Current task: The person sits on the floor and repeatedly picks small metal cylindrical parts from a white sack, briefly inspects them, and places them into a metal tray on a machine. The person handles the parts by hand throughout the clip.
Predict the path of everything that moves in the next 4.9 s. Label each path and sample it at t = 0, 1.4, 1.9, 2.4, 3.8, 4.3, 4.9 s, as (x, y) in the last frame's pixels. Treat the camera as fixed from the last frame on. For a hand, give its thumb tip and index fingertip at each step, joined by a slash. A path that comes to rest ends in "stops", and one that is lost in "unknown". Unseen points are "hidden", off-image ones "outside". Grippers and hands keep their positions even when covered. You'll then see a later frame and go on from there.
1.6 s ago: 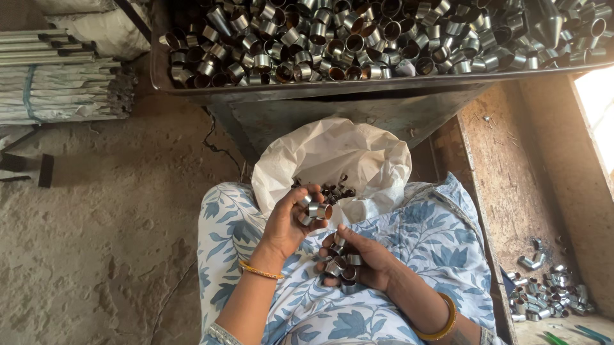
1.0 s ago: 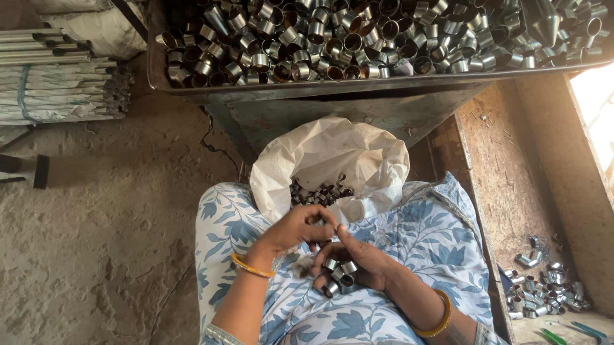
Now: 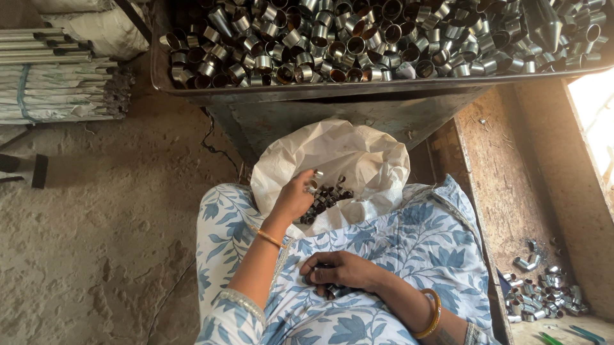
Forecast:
handful of steel rings: (331, 286) (351, 205) (329, 200) (291, 222) (344, 225) (350, 225) (355, 227)
left hand: (309, 195)/(312, 170) (338, 207)/(346, 191) (294, 197)/(294, 183) (288, 200)/(291, 197) (215, 15)/(207, 15) (420, 43)/(445, 23) outside
right hand: (312, 278)/(304, 276) (358, 191)/(344, 182) (360, 169)/(334, 177) (313, 179)/(312, 175) (336, 207)/(327, 212) (341, 204)/(330, 210) (345, 206)/(334, 213)

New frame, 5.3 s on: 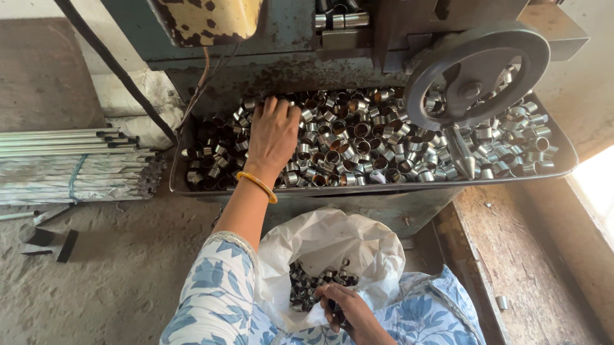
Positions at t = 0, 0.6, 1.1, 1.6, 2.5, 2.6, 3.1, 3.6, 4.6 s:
handful of steel rings: (337, 311) (336, 312) (335, 306) (340, 311) (339, 310) (339, 308) (339, 303) (344, 300) hidden
handful of steel rings: hidden hidden hidden hidden (229, 126) (228, 125) (215, 122) (229, 143) (314, 286)
left hand: (292, 118)/(293, 109) (272, 110)/(264, 99) (518, 293)/(523, 284) (300, 121)/(293, 99) (252, 143)/(241, 115) (251, 143)/(243, 116) (226, 118)/(210, 105) (205, 138)/(206, 127) (316, 295)/(315, 262)
right hand: (327, 288)/(317, 296) (327, 288)/(317, 296) (334, 287)/(326, 293) (331, 287)/(322, 295) (330, 286)/(320, 293) (330, 285)/(321, 292) (332, 282)/(321, 288) (335, 276)/(327, 284) (327, 284)/(320, 272)

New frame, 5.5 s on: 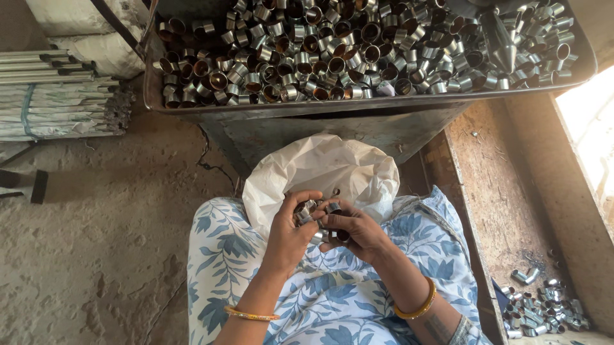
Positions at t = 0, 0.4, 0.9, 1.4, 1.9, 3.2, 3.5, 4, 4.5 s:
handful of steel rings: (318, 219) (314, 220) (311, 221) (314, 219) (283, 219) (304, 192) hidden hidden hidden
handful of steel rings: hidden hidden hidden hidden (333, 196) (369, 206) (360, 208) (358, 218) (355, 215)
left hand: (316, 224)/(318, 196) (313, 224)/(316, 196) (300, 217)/(302, 190) (307, 219)/(309, 191) (290, 223)/(284, 197) (308, 188)/(312, 178) (337, 210)/(345, 197) (242, 79)/(198, 37) (251, 80)/(222, 58)
right hand: (327, 216)/(321, 207) (322, 220)/(319, 210) (331, 214)/(324, 208) (326, 215)/(315, 211) (326, 202)/(322, 186) (366, 206)/(347, 199) (360, 202)/(338, 197) (360, 206)/(348, 206) (354, 206)/(344, 206)

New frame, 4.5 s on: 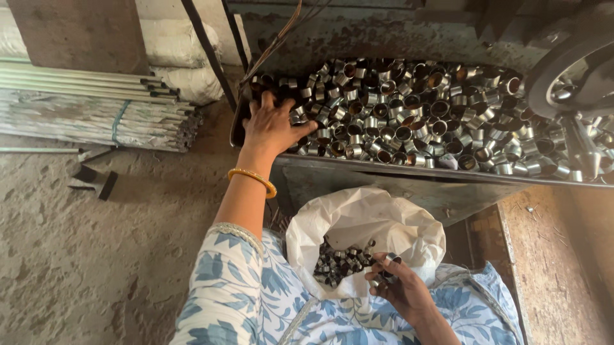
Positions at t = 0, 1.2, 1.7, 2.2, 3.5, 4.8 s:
handful of steel rings: (272, 107) (328, 180) (351, 247) hidden hidden hidden
left hand: (313, 129)/(292, 105) (318, 166)/(334, 150) (346, 231)/(359, 222) (373, 274)/(372, 249) (301, 83)/(266, 63) (293, 66)/(277, 60)
right hand: (388, 261)/(377, 259) (379, 266)/(370, 262) (380, 265)/(368, 260) (384, 267)/(375, 261) (334, 196)/(331, 192) (290, 126)/(288, 127)

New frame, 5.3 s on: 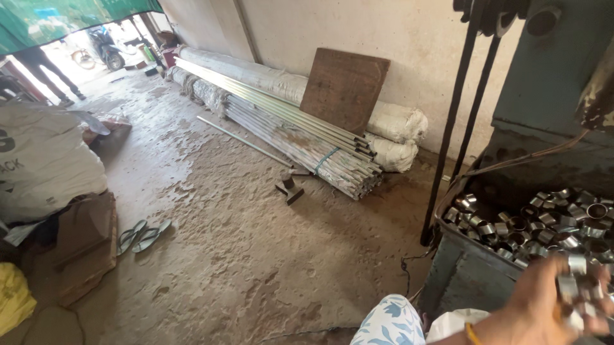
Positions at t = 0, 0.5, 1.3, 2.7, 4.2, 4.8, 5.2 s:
handful of steel rings: (580, 292) outside outside hidden hidden hidden hidden
handful of steel rings: hidden hidden hidden hidden (508, 210) outside outside
left hand: (574, 266)/(591, 276) outside outside outside/(597, 339) (527, 213)/(516, 203) outside outside

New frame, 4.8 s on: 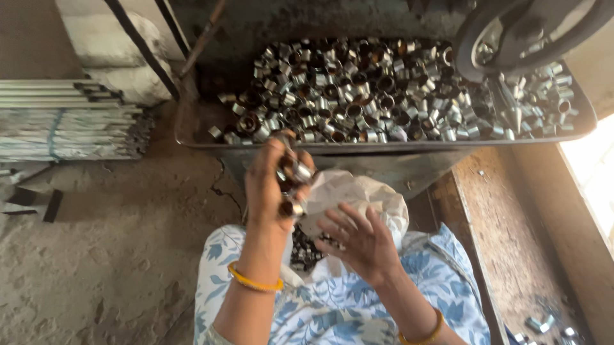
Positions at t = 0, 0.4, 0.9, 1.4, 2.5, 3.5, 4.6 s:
handful of steel rings: (292, 179) (327, 220) (322, 247) (296, 244) (308, 240) hidden hidden
few steel rings: hidden hidden hidden hidden (345, 272) (364, 272) (365, 274)
left hand: (277, 142)/(289, 139) (341, 213)/(333, 200) (311, 203)/(317, 202) (285, 216)/(302, 216) (288, 218)/(310, 213) (335, 203)/(317, 174) (223, 103)/(217, 88)
right hand: (370, 208)/(339, 209) (350, 219)/(321, 221) (352, 234)/(326, 228) (350, 220)/(357, 202) (336, 251)/(333, 259) (356, 248)/(347, 259) (357, 249)/(346, 257)

